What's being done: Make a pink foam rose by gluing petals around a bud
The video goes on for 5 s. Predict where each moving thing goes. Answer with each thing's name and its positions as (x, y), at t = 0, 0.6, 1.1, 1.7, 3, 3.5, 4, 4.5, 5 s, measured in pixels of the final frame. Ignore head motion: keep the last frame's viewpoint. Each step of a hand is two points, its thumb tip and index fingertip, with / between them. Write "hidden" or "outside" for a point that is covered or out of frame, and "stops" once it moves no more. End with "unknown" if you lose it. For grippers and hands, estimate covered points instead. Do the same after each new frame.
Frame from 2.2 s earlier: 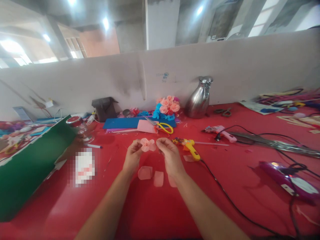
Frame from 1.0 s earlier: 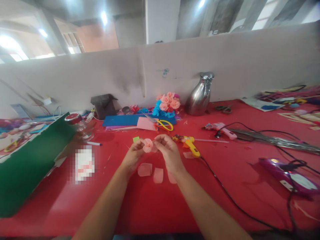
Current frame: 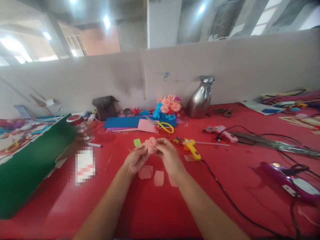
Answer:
left hand: (148, 148)/(148, 140) (148, 148)/(148, 144) (148, 148)/(148, 144) (147, 148)/(145, 141) (149, 149)/(147, 146) (154, 151)/(153, 147) (151, 149)/(151, 146) (152, 149)/(153, 147) (149, 145)/(149, 144)
right hand: (155, 143)/(157, 143) (160, 139)/(157, 142) (158, 141)/(157, 142) (158, 141)/(161, 143) (155, 143)/(159, 141) (157, 142)/(160, 140) (156, 144)/(159, 141) (155, 145)/(159, 140) (159, 139)/(160, 145)

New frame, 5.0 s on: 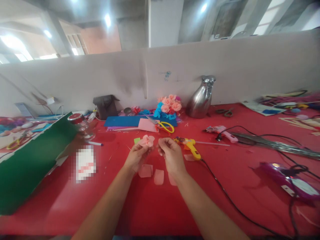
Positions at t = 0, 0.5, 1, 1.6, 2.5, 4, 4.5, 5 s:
pink foam rose: (147, 141) (148, 142) (149, 142) (147, 143) (147, 142) (148, 142) (150, 142) (152, 148)
pink foam petal: hidden hidden hidden hidden hidden hidden (155, 176) (156, 163)
left hand: (149, 144)/(150, 143) (149, 146)/(148, 143) (150, 146)/(151, 143) (150, 146)/(148, 144) (149, 146)/(148, 145) (148, 147)/(145, 145) (150, 148)/(147, 146) (151, 153)/(149, 150)
right hand: (159, 139)/(161, 144) (151, 145)/(151, 144) (151, 145)/(149, 146) (154, 142)/(153, 148) (160, 140)/(160, 144) (160, 178)/(159, 182) (160, 178)/(157, 182) (163, 172)/(160, 174)

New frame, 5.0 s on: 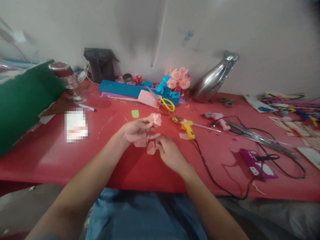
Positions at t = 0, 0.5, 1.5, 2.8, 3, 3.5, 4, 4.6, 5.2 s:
pink foam rose: (155, 120) (155, 122) (144, 138) (153, 120) stops
yellow hot glue gun: (187, 126) (187, 126) (187, 126) (185, 123) (193, 118) (190, 122) (178, 127) (178, 128) (178, 125)
pink foam petal: (154, 136) (152, 138) (159, 139) (156, 128) stops
left hand: (153, 125)/(152, 122) (153, 127)/(154, 122) (144, 143)/(144, 141) (153, 123)/(152, 123) stops
right hand: (159, 144)/(156, 146) (158, 146)/(157, 149) (163, 137)/(162, 140) (186, 129)/(187, 129) (186, 124)/(187, 121) (181, 128)/(183, 125) (174, 132)/(173, 130) (173, 133)/(173, 129) (173, 130)/(173, 127)

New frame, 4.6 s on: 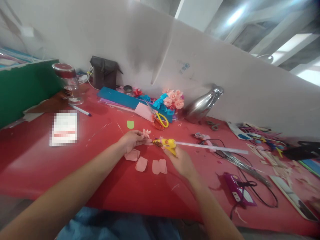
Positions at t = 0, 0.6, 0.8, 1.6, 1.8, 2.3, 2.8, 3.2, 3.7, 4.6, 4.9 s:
pink foam rose: (146, 133) (146, 134) (147, 134) (137, 119) (135, 116) (141, 121) (144, 126) (144, 125) stops
yellow hot glue gun: (169, 144) (169, 141) (171, 141) (182, 143) stops
pink foam petal: (149, 142) (149, 142) (149, 142) (146, 143) (145, 138) (154, 126) (157, 131) (157, 129) (156, 130) (154, 129) (153, 129)
left hand: (146, 136)/(145, 136) (146, 136)/(145, 136) (146, 136)/(145, 136) (138, 122)/(135, 121) (137, 120)/(134, 119) (143, 125)/(140, 123) (145, 130)/(144, 125) (146, 129)/(144, 126) stops
right hand: (165, 149)/(165, 145) (165, 146)/(165, 143) (166, 145)/(167, 141) (146, 141)/(145, 138) (148, 142)/(146, 143) (156, 121)/(153, 120) (160, 127)/(159, 126) (161, 125)/(160, 126) (162, 125)/(162, 129) (159, 127)/(157, 127) (157, 127)/(155, 127)

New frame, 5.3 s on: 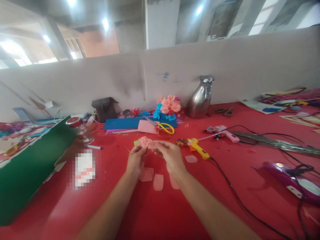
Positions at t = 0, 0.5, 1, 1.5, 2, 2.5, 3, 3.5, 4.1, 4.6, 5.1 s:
pink foam rose: (145, 142) (145, 143) (146, 143) (147, 144) (149, 143) (151, 143) stops

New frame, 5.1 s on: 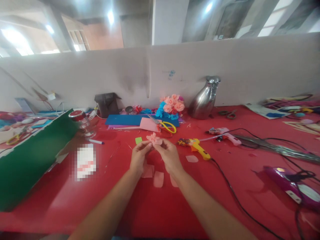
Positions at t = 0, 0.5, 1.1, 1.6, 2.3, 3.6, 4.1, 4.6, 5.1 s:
pink foam rose: (154, 140) (151, 143) (138, 146) (142, 150) (149, 149) (153, 144) (152, 145) (153, 147) (153, 152)
left hand: (151, 144)/(150, 142) (150, 144)/(148, 141) (147, 150)/(142, 144) (144, 147)/(143, 149) (152, 151)/(149, 143) (151, 145)/(150, 143) (152, 147)/(150, 145) (152, 148)/(150, 145) (154, 153)/(151, 152)
right hand: (154, 142)/(154, 142) (152, 146)/(151, 142) (151, 148)/(150, 145) (149, 151)/(148, 151) (154, 146)/(157, 142) (162, 137)/(160, 140) (161, 139)/(159, 140) (159, 142)/(159, 140) (157, 142)/(155, 146)

